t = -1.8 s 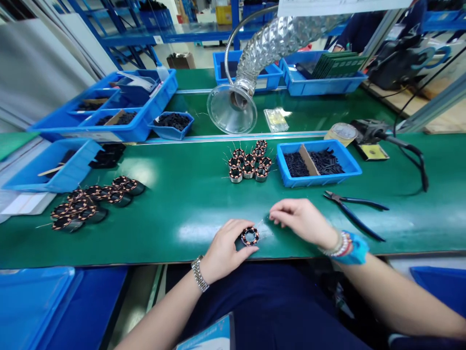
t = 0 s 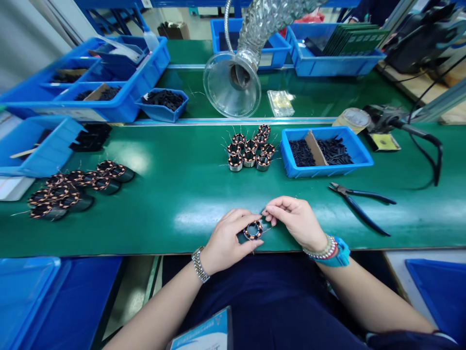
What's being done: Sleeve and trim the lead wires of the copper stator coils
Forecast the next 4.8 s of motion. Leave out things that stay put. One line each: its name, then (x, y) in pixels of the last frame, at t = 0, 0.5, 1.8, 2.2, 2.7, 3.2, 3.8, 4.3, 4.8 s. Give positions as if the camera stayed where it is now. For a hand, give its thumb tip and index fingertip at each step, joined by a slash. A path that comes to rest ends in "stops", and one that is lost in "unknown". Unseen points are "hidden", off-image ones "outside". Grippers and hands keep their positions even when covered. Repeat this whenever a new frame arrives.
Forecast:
copper-wound stator coil: (253, 229) (253, 229) (253, 230) (253, 230) (250, 231) (254, 237) (249, 244) (251, 243) (251, 230)
left hand: (260, 242)/(263, 218) (261, 242)/(264, 218) (260, 242)/(262, 219) (260, 242)/(261, 219) (260, 241)/(254, 223) (250, 246)/(265, 240) (249, 249)/(257, 235) (255, 252)/(258, 233) (257, 239)/(260, 221)
right hand: (266, 207)/(265, 212) (263, 211)/(266, 217) (267, 216)/(262, 217) (267, 216)/(260, 215) (261, 221)/(263, 228) (264, 234)/(269, 242) (272, 230)/(269, 243) (269, 236)/(269, 242) (267, 228)/(262, 232)

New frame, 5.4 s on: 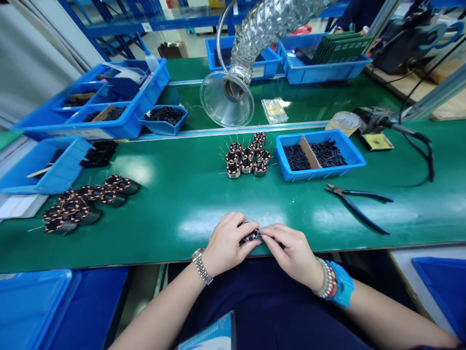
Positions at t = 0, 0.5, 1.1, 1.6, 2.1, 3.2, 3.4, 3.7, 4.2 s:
copper-wound stator coil: (250, 235) (251, 234) (251, 227) (249, 229) (252, 228) stops
left hand: (261, 241)/(259, 229) (260, 239)/(261, 226) (242, 231)/(248, 230) (237, 216)/(235, 218) (233, 229)/(233, 231) (232, 239)/(235, 234) (245, 249)/(244, 242) (232, 232)/(237, 232) (242, 246)/(241, 237)
right hand: (266, 239)/(256, 235) (265, 244)/(253, 232) (262, 231)/(249, 215) (252, 237)/(243, 220) (249, 238)/(248, 222) (247, 232)/(254, 223) stops

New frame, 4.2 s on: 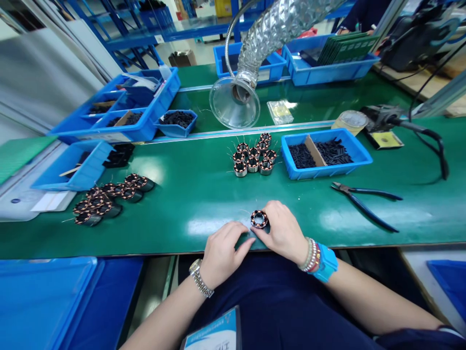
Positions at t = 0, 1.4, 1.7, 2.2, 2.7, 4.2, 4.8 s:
copper-wound stator coil: (259, 220) (253, 171) stops
copper-wound stator coil: (146, 185) (164, 191) (227, 220) (245, 225) (256, 232) (261, 234) (262, 235)
blue-handled wire cutters: (358, 197) (358, 197) (358, 197) (358, 197) (358, 197) (355, 194) (295, 223)
small black insulating sleeve: hidden hidden hidden hidden (266, 222) (277, 203) (277, 203)
left hand: (249, 239)/(248, 231) (178, 194)/(172, 193) (234, 225)/(233, 216) (258, 235)/(253, 214) (268, 245)/(269, 222) (272, 221)/(274, 225) (272, 221)/(273, 228)
right hand: (254, 227)/(261, 219) (306, 151)/(304, 153) (303, 157)/(301, 157) (294, 171)/(290, 174) (279, 225)/(269, 223) (356, 202)/(364, 189) (299, 231)/(294, 212)

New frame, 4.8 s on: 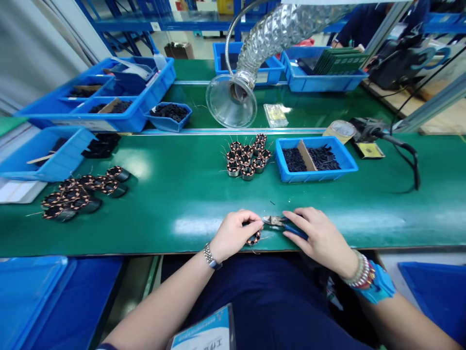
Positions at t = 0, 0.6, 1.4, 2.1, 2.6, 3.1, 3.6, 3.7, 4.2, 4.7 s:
blue-handled wire cutters: (285, 226) (306, 207) (336, 201) stops
small black insulating sleeve: (272, 203) (272, 203) (265, 212) (258, 220) (257, 220) (256, 220) (257, 221) hidden hidden hidden
left hand: (263, 222)/(263, 230) (257, 218)/(260, 220) (260, 247)/(258, 227) (261, 246)/(264, 228) (261, 246)/(263, 228) (260, 247)/(263, 229) (261, 247)/(262, 229) (261, 247)/(262, 229) (258, 246)/(256, 224) (253, 241)/(255, 230)
right hand: (288, 234)/(284, 215) (304, 217)/(306, 201) (273, 207)/(271, 211) (264, 217)/(263, 216) (263, 220)/(261, 221) (265, 223)/(260, 223) (265, 226)/(260, 226) (263, 228)/(260, 228) (260, 226)/(257, 230) (262, 229)/(263, 234)

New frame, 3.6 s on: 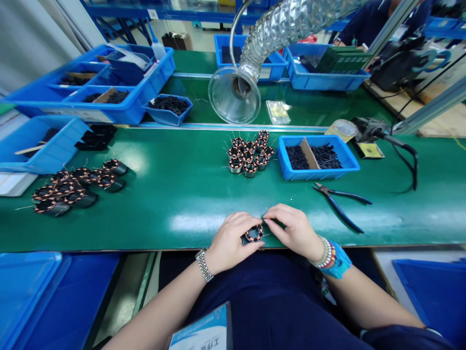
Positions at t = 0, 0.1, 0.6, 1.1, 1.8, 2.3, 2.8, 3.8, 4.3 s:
copper-wound stator coil: (253, 232) (254, 232) (253, 232) (252, 234) (249, 234) (253, 238) (249, 226) (250, 226) (253, 221)
left hand: (263, 244)/(265, 226) (263, 244)/(264, 226) (260, 243)/(258, 221) (255, 237)/(258, 227) (256, 248)/(255, 225) (250, 239)/(260, 230) (258, 234)/(254, 217) (262, 236)/(255, 218) (235, 224)/(239, 211)
right hand: (267, 223)/(262, 223) (266, 225)/(262, 225) (263, 223)/(260, 227) (265, 226)/(265, 231) (270, 227)/(265, 230) (265, 230)/(268, 236) (264, 228)/(258, 230) (268, 240)/(255, 225) (276, 224)/(268, 207)

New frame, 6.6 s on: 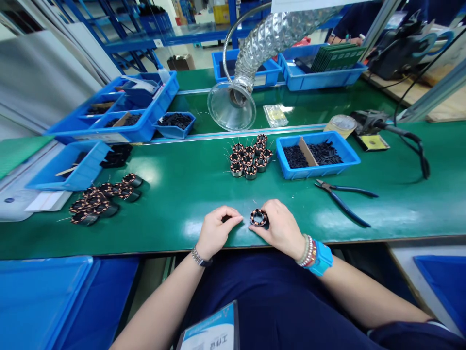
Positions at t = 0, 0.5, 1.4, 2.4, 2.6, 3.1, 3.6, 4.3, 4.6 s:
blue-handled wire cutters: (340, 194) (340, 194) (340, 194) (336, 192) (333, 190) (288, 211) (288, 212) (303, 204) (280, 214)
left hand: (241, 217)/(240, 221) (248, 200)/(247, 206) (238, 208)/(236, 207) (263, 212)/(261, 205) (264, 207)/(262, 208) (268, 209)/(266, 209) (267, 210)/(266, 209) (249, 218)/(246, 212) (249, 214)/(248, 214)
right hand: (250, 227)/(259, 217) (251, 224)/(261, 218) (250, 224)/(263, 216) (335, 201)/(346, 184) (331, 198)/(337, 186) (293, 220)/(289, 202) (293, 221)/(288, 205) (307, 212)/(302, 197) (288, 223)/(281, 205)

